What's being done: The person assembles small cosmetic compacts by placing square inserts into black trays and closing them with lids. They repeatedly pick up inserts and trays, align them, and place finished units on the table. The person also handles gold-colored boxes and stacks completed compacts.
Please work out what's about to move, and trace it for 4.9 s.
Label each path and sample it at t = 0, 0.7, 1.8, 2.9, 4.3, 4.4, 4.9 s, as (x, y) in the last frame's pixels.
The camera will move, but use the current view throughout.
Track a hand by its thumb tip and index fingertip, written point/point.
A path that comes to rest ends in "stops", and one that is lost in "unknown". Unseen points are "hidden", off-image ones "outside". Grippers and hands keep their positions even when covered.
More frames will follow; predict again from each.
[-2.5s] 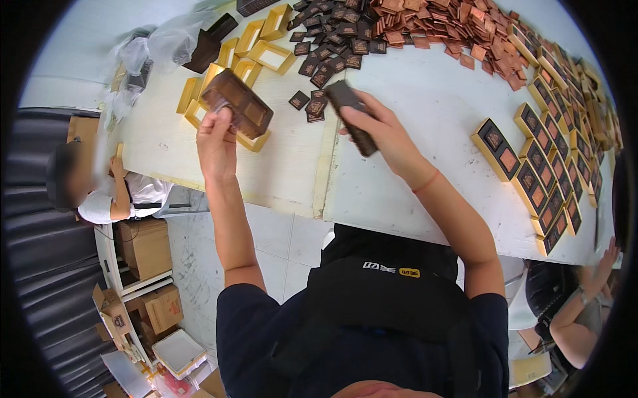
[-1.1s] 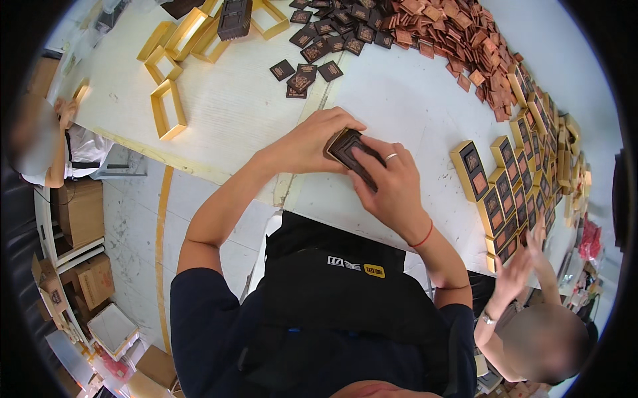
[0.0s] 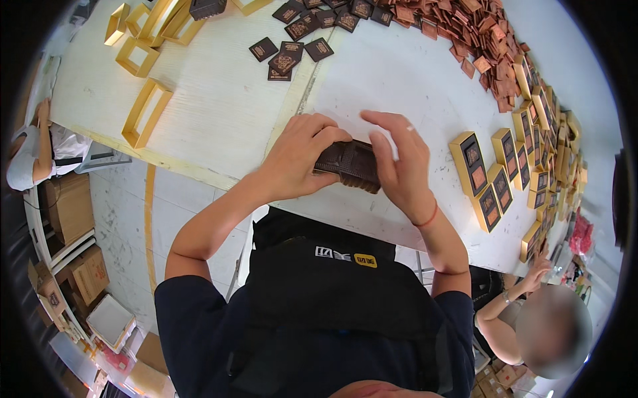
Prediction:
dark plastic tray: (349, 164) (351, 156) (352, 158) (419, 116) stops
dark plastic tray: (207, 7) (207, 7) (207, 7) outside (318, 160) (312, 167) (296, 165)
dark plastic tray: hidden hidden hidden hidden (190, 126) (218, 125) (266, 128)
gold box: (344, 167) (350, 159) (350, 161) (414, 118) stops
gold box: (147, 112) (147, 112) (147, 112) (254, 119) (299, 165) stops
left hand: (331, 174)/(348, 136) (341, 175)/(365, 149) (326, 166)/(362, 158) (248, 145)/(231, 106) (184, 140)/(188, 129) (204, 140)/(211, 127) (256, 142)/(268, 129)
right hand: (363, 146)/(360, 119) (377, 177)/(371, 153) (379, 181)/(377, 161) (206, 14)/outside (339, 182)/(316, 153) (337, 188)/(311, 160) (315, 187)/(302, 155)

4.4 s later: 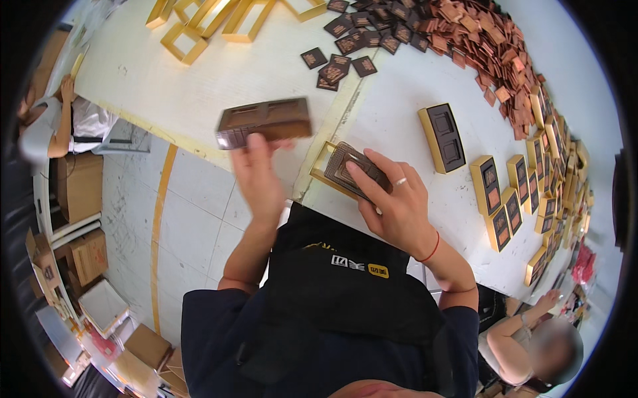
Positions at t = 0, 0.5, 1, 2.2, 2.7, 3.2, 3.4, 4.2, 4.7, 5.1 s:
dark plastic tray: (356, 171) (342, 169) (348, 172) (361, 170) (359, 169) (379, 207) stops
dark plastic tray: (264, 122) (307, 131) (333, 125) (326, 126) (326, 123) (374, 158) (392, 140) (416, 150) (413, 149) (409, 149)
gold box: (337, 171) (341, 172) (348, 175) (362, 171) (359, 169) (380, 207) stops
gold box: (248, 19) (248, 19) (248, 19) (248, 19) (248, 19) (248, 19) (248, 19) (400, 140) (411, 150) (407, 151)
left hand: (249, 134)/(256, 123) (299, 143)/(309, 133) (329, 132)/(336, 127) (310, 131)/(315, 132) (316, 132)/(316, 127) (357, 175)/(362, 158) (274, 46)/(245, 33) (388, 162)/(415, 101) (386, 159)/(411, 125) (382, 161)/(410, 128)
right hand: (369, 195)/(352, 166) (348, 193)/(341, 161) (350, 174)/(351, 154) (375, 191)/(383, 192) (384, 184)/(388, 169) (365, 186)/(384, 129) (393, 142)/(390, 112) (410, 167)/(419, 138) (427, 147)/(430, 109) (412, 153)/(413, 119)

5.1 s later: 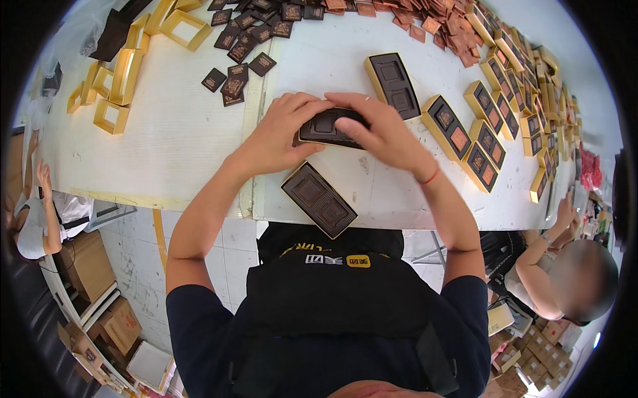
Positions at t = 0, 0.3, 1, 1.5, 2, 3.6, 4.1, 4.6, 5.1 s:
dark plastic tray: (319, 199) (319, 199) (319, 199) (360, 186) (366, 191) (364, 198) stops
dark plastic tray: (332, 127) (337, 128) (362, 139) (383, 136) stops
gold box: (319, 199) (319, 199) (319, 199) (358, 186) (365, 190) (361, 200) stops
gold box: (332, 130) (337, 130) (358, 139) (381, 137) stops
gold box: (125, 76) (125, 76) (133, 81) (288, 143) (296, 148) stops
stack of dark plastic trays: hidden hidden hidden outside outside (182, 126) (140, 107) (120, 122) (120, 122)
dark plastic tray: hidden hidden hidden hidden hidden hidden (254, 92) (261, 127) (306, 132)
dark plastic tray: hidden hidden hidden hidden hidden hidden hidden (223, 123) (174, 144)
left hand: (318, 148)/(331, 103) (315, 149)/(335, 103) (144, 91)/(116, 76) (275, 167)/(276, 120) outside (176, 141)/(189, 127) (118, 132)/(121, 121) (264, 143)/(252, 142) (240, 164)/(207, 135)
right hand: (339, 129)/(331, 94) (373, 150)/(357, 129) (373, 160)/(364, 132) (367, 208)/(358, 170) (396, 200)/(406, 180) (204, 130)/(201, 98) (274, 91)/(264, 77) (290, 146)/(274, 95) (332, 148)/(305, 113)

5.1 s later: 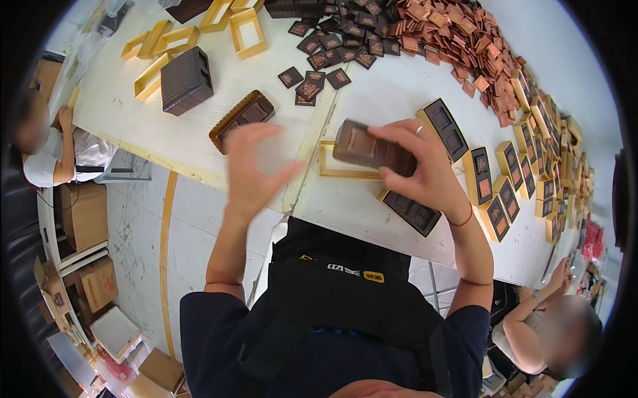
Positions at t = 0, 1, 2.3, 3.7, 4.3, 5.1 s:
gold box: (349, 161) (341, 164) (365, 171) stops
gold box: (247, 35) (247, 35) (246, 32) (371, 120) (370, 129) (379, 125)
dark plastic tray: (374, 149) (340, 161) (365, 171) stops
dark plastic tray: (241, 119) (241, 119) (332, 98) (372, 116) (373, 125) (381, 123)
left hand: (296, 161)/(275, 124) (343, 182)/(338, 133) (262, 35)/(242, 42) (369, 138)/(370, 75) (373, 149)/(372, 106) (372, 133)/(388, 116)
right hand: (387, 169)/(374, 132) (340, 179)/(334, 123) (328, 129)/(328, 77) (368, 144)/(370, 79) (378, 121)/(374, 90) (402, 136)/(394, 115)

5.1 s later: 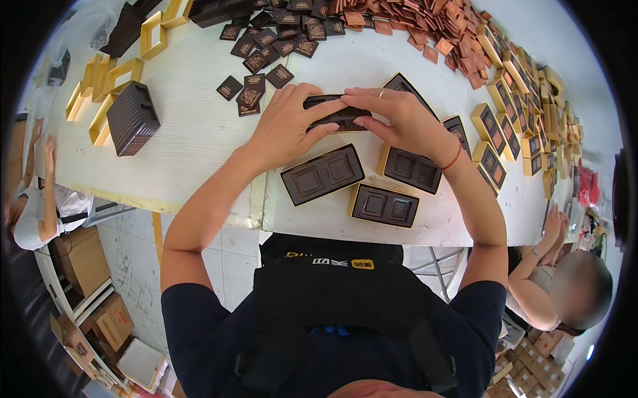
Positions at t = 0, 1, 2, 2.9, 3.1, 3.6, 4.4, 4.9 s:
dark plastic tray: (407, 92) (407, 92) (407, 92) (407, 92) (423, 98) (415, 103) stops
gold box: (405, 93) (405, 93) (405, 93) (405, 93) (423, 99) (412, 104) stops
gold box: (337, 114) (326, 122) (321, 125) (332, 116) (332, 120) (333, 124) (334, 122) (328, 118)
dark plastic tray: (337, 113) (326, 121) (321, 124) (333, 115) (333, 119) (334, 123) (334, 121) (328, 117)
dark printed square insert: (249, 98) (255, 87) (316, 127) (313, 116) (312, 119) (313, 124) (315, 122) (312, 118)
copper square insert: hidden hidden hidden hidden hidden (352, 30) (352, 119) (343, 117)
left hand: (329, 126)/(342, 104) (295, 149)/(290, 100) (316, 146)/(300, 101) (316, 137)/(318, 97) (320, 137)/(320, 100) (321, 143)/(321, 104) (323, 144)/(325, 102) (316, 133)/(322, 97)
right hand: (361, 123)/(348, 102) (268, 93)/(252, 80) (325, 142)/(324, 118) (369, 134)/(356, 93) (363, 133)/(355, 97) (357, 42)/(354, 28) (350, 131)/(354, 107) (364, 150)/(346, 119)

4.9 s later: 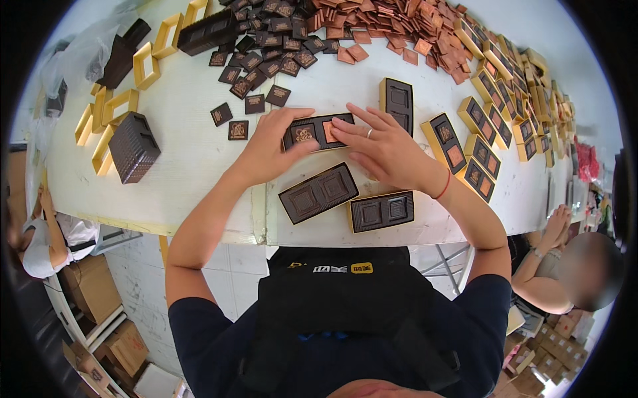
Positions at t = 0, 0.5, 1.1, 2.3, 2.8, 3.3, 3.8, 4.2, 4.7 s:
gold box: (318, 192) (318, 192) (318, 192) (318, 192) (308, 206) (319, 197) stops
gold box: (318, 133) (337, 114) (511, 189) stops
dark plastic tray: (318, 192) (318, 192) (318, 192) (318, 192) (308, 206) (319, 197) stops
dark plastic tray: (318, 132) (338, 112) (515, 190) stops
dark printed square insert: (303, 134) (328, 109) (517, 183) stops
copper square insert: (333, 130) (359, 113) (515, 198) stops
dark printed square insert: (221, 113) (225, 112) (229, 111) (300, 203) (307, 208) stops
copper square insert: hidden hidden hidden (358, 58) (358, 58) (369, 66) (346, 177) (330, 193) (333, 194)
left hand: (309, 148)/(311, 114) (261, 105)/(267, 87) (256, 123)/(230, 92) (291, 215)/(258, 176) (309, 226)/(303, 208) (310, 224)/(303, 206) (309, 222)/(300, 203) (311, 221)/(294, 196) (310, 223)/(297, 199)
right hand: (356, 160)/(335, 132) (352, 131)/(343, 91) (506, 193)/(520, 194) (310, 195)/(304, 187) (321, 182)/(316, 178) (372, 62)/(360, 55) (354, 171)/(338, 160) (333, 185)/(320, 180) (351, 199)/(337, 190)

